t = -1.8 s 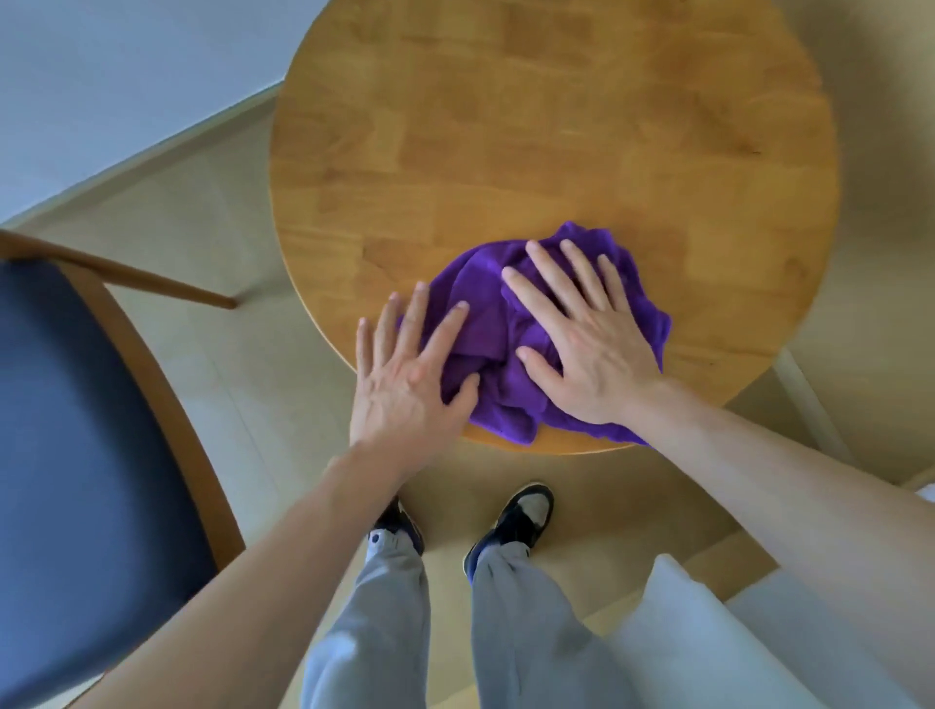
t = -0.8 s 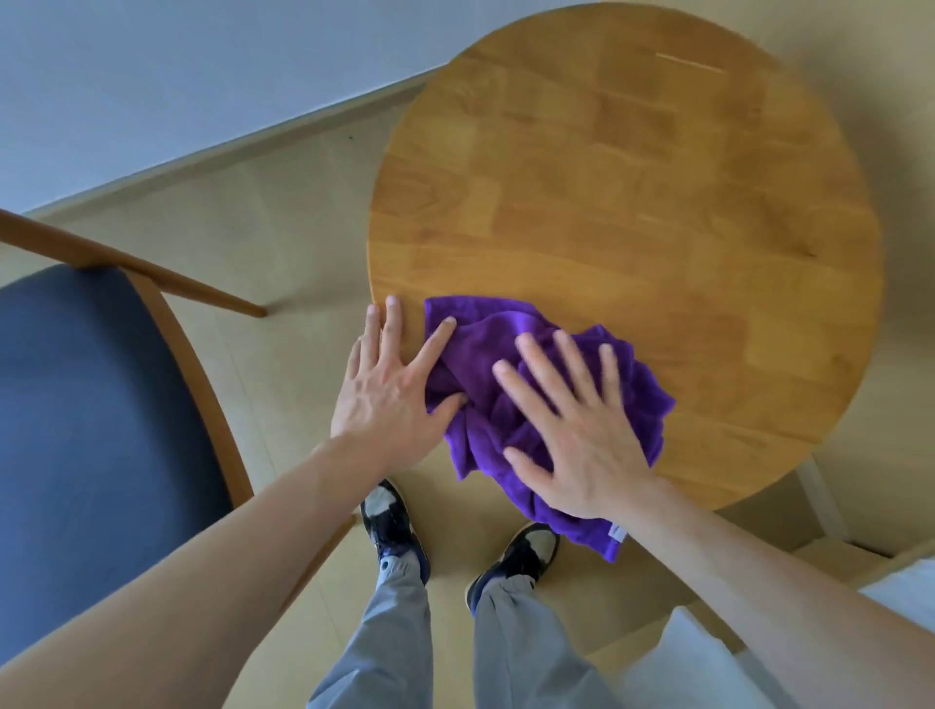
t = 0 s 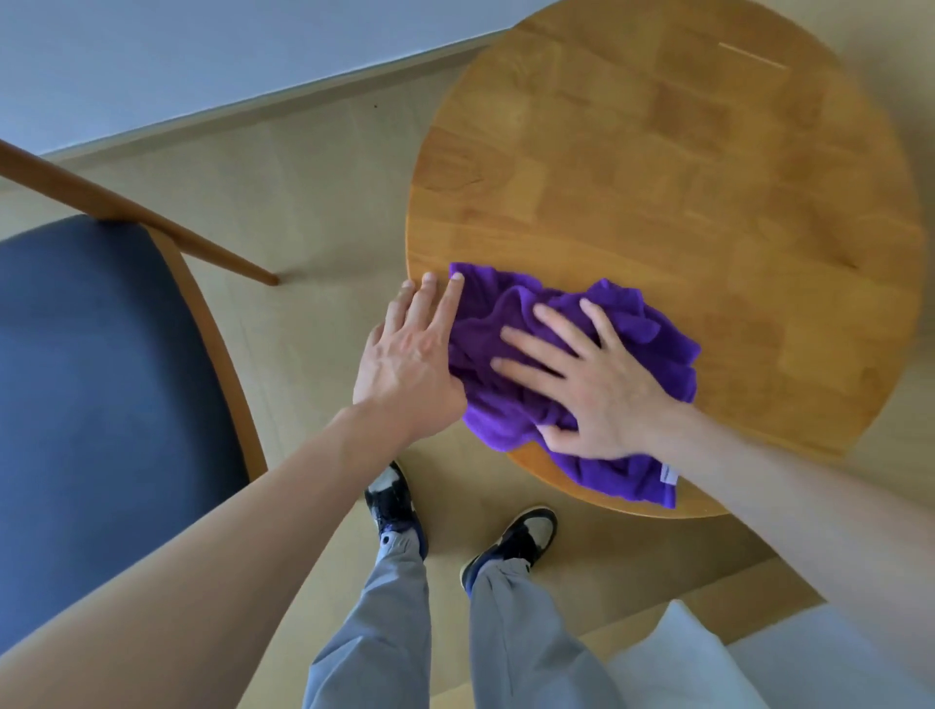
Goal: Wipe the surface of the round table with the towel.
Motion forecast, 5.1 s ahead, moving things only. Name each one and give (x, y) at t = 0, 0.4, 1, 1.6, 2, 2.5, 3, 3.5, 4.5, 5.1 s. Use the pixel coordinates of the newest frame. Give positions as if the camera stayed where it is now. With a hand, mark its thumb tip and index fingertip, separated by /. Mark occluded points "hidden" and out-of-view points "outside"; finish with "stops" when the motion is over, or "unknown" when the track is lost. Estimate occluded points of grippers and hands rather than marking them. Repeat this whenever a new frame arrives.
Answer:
purple towel: (573, 373) (523, 306) (548, 321) (573, 343) (545, 343) (554, 327) (595, 370) (568, 365) (584, 335) (605, 402)
left hand: (443, 373)/(452, 270) (466, 379)/(440, 260) (475, 400)/(445, 268) (470, 397)/(435, 263) (468, 399)/(438, 275) (489, 403)/(442, 289) (485, 398)/(440, 296) (495, 407)/(435, 280) (482, 415)/(440, 282) (470, 387)/(437, 285)
right hand: (539, 415)/(500, 352) (460, 331)/(462, 257) (490, 341)/(500, 278) (547, 379)/(519, 311) (474, 388)/(477, 344) (481, 327)/(487, 248) (546, 395)/(525, 334) (523, 418)/(486, 370) (530, 368)/(503, 298) (534, 462)/(503, 405)

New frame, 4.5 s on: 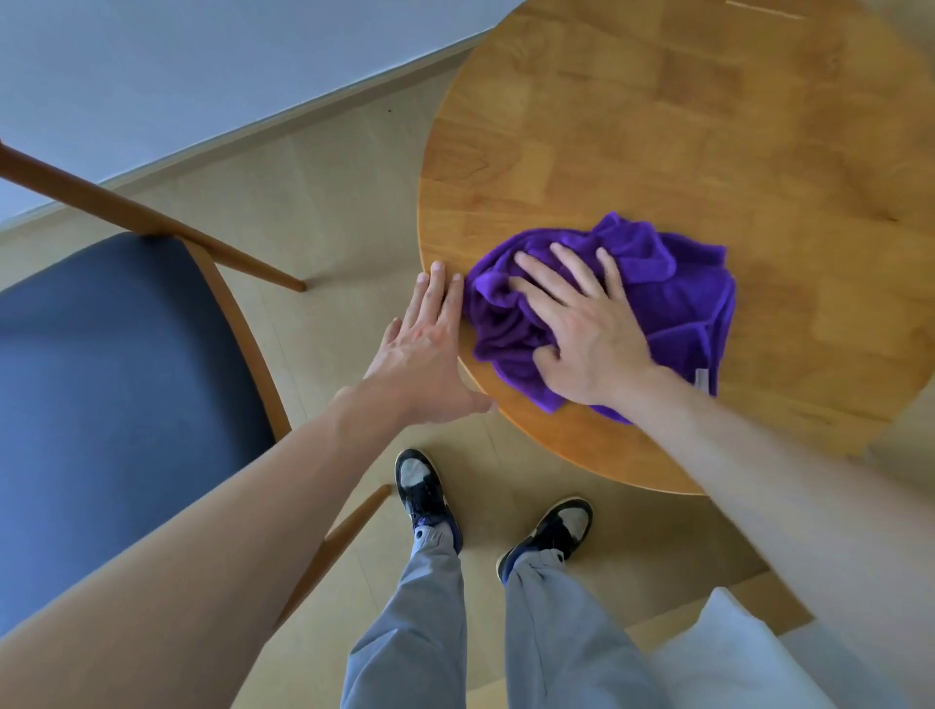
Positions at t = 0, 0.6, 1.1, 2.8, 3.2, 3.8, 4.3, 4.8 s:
purple towel: (602, 313) (627, 379) (611, 369) (630, 376) (621, 375) (558, 294) (574, 252) (534, 201)
left hand: (500, 396)/(453, 268) (488, 369)/(450, 271) (495, 384)/(451, 271) (489, 361)/(449, 274) (496, 379)/(454, 283) (460, 350)/(451, 281) (508, 375)/(452, 267) (512, 385)/(461, 272)
right hand: (547, 348)/(517, 280) (557, 441)/(522, 386) (556, 425)/(526, 369) (298, 541)/(224, 483) (565, 405)/(568, 327) (467, 296)/(490, 241) (515, 260)/(524, 207) (499, 233)/(474, 195)

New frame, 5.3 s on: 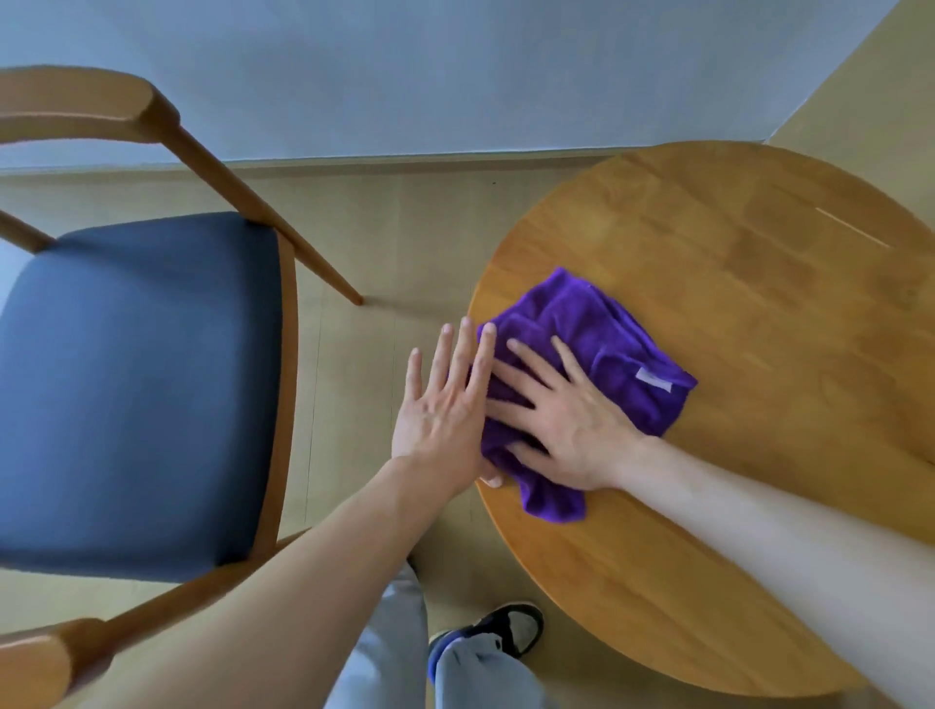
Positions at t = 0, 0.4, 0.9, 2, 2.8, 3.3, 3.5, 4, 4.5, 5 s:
purple towel: (570, 380) (580, 289) (576, 264) (652, 219) (729, 214) (723, 198) (680, 197) (747, 207) (761, 208) (811, 204)
left hand: (508, 474)/(482, 323) (505, 473)/(496, 308) (501, 471)/(506, 317) (541, 341)/(548, 225) (539, 342)/(551, 221) (540, 341)/(551, 209) (539, 342)/(552, 211) (532, 343)/(591, 215) (627, 340)/(670, 199) (625, 353)/(651, 211)
right hand: (510, 439)/(479, 394) (518, 315)/(515, 268) (530, 284)/(528, 242) (601, 268)/(579, 214) (660, 209)/(688, 160) (662, 198)/(675, 159) (607, 215)/(612, 160) (670, 206)/(702, 164) (687, 212)/(718, 159) (744, 204)/(783, 157)

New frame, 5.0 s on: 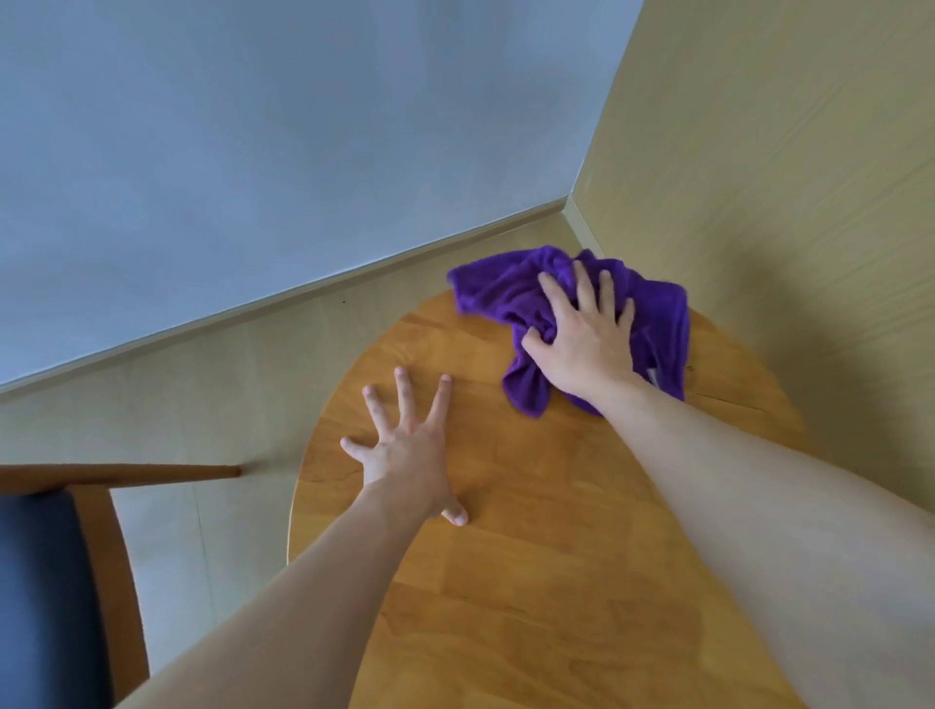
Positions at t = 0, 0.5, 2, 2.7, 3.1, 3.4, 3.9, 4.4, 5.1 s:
purple towel: (577, 322) (506, 342) (658, 348) (652, 358) (663, 373) (663, 391) (673, 347) (735, 402) (754, 443)
left hand: (467, 521)/(443, 370) (466, 520)/(442, 369) (466, 520)/(445, 369) (467, 518)/(444, 366) (500, 524)/(485, 364) (597, 517)/(576, 375) (594, 517)/(572, 376) stops
right hand: (527, 330)/(545, 275) (471, 371)/(460, 320) (607, 350)/(625, 307) (564, 359)/(596, 314) (621, 393)/(652, 338) (605, 421)/(615, 374) (616, 346)/(630, 303) (695, 417)/(704, 387) (712, 432)/(736, 413)

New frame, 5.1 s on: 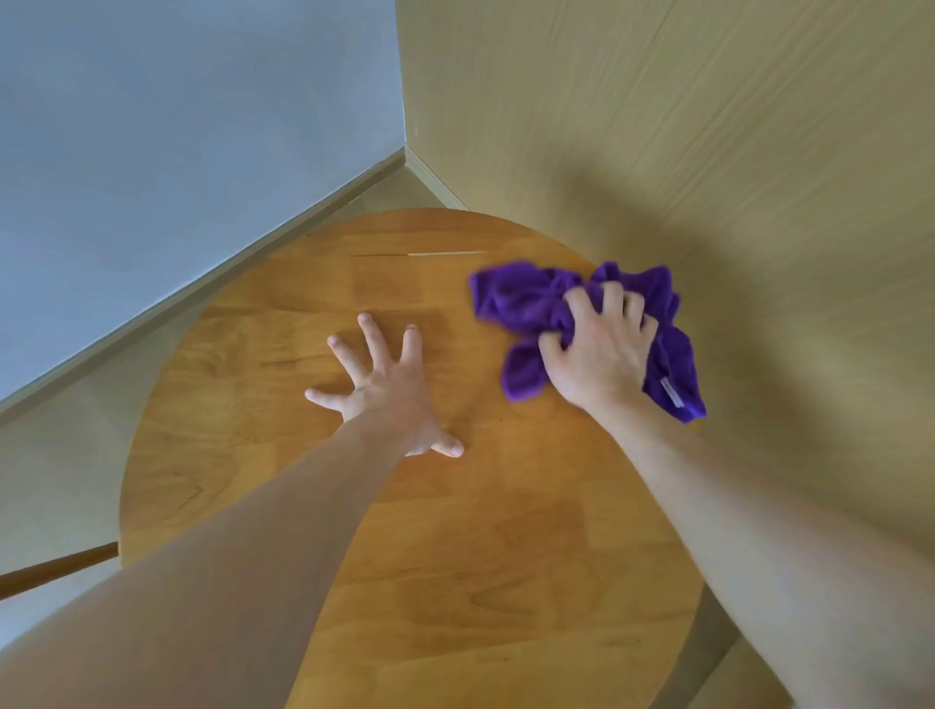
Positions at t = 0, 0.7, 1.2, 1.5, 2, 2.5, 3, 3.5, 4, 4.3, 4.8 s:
purple towel: (592, 330) (588, 386) (624, 433) (588, 340) (617, 390) (622, 454) (631, 468) (633, 412) (632, 478) (627, 524) (626, 519)
left hand: (462, 457)/(411, 326) (457, 452)/(428, 332) (533, 496)/(481, 354) (528, 498)/(477, 355) (529, 500)/(477, 357) (535, 500)/(477, 355) (532, 503)/(479, 357) (528, 500)/(477, 356) (529, 495)/(482, 362) (487, 522)/(472, 443) (465, 512)/(465, 444)
right hand: (553, 333)/(571, 308) (548, 402)/(559, 372) (594, 470)/(593, 435) (561, 327)/(578, 305) (596, 381)/(605, 356) (596, 471)/(606, 439) (595, 473)/(614, 447) (615, 406)/(639, 378) (614, 481)/(634, 450) (575, 523)/(604, 495) (607, 518)/(633, 489)

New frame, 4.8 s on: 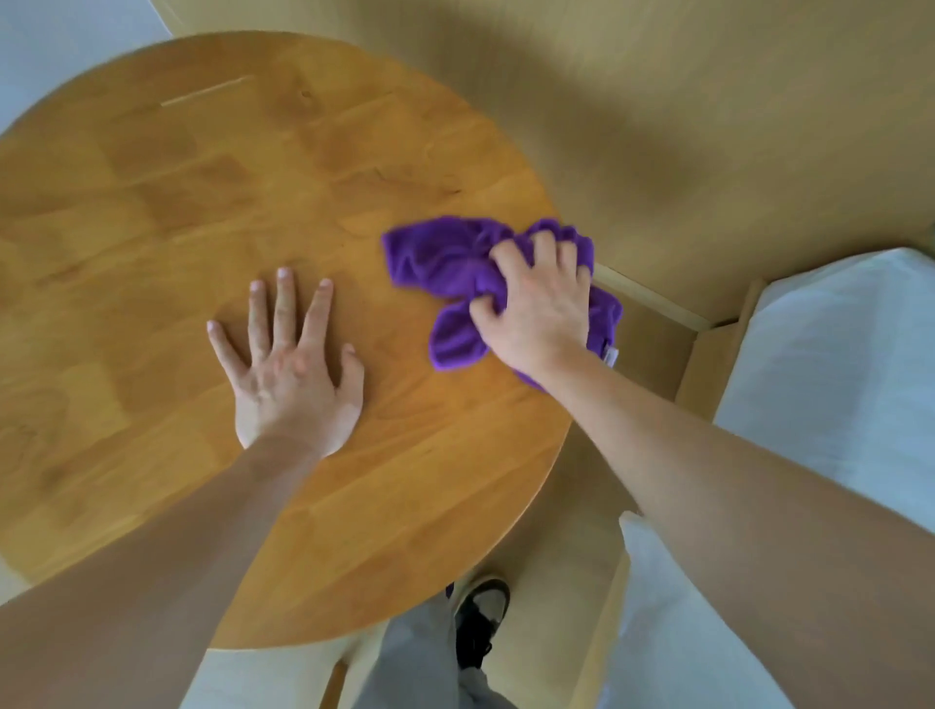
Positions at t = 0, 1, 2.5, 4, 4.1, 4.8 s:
purple towel: (504, 292) (487, 412) (472, 440) (340, 316) (309, 353) (253, 342)
left hand: (345, 345)/(318, 281) (331, 340)/(311, 278) (243, 453)/(229, 384) (220, 464)/(213, 400) (220, 464)/(218, 412) (228, 467)/(220, 410)
right hand: (486, 297)/(503, 264) (459, 453)/(474, 416) (448, 449)/(465, 420) (266, 336)/(289, 304) (241, 398)/(246, 362) (196, 393)/(194, 359)

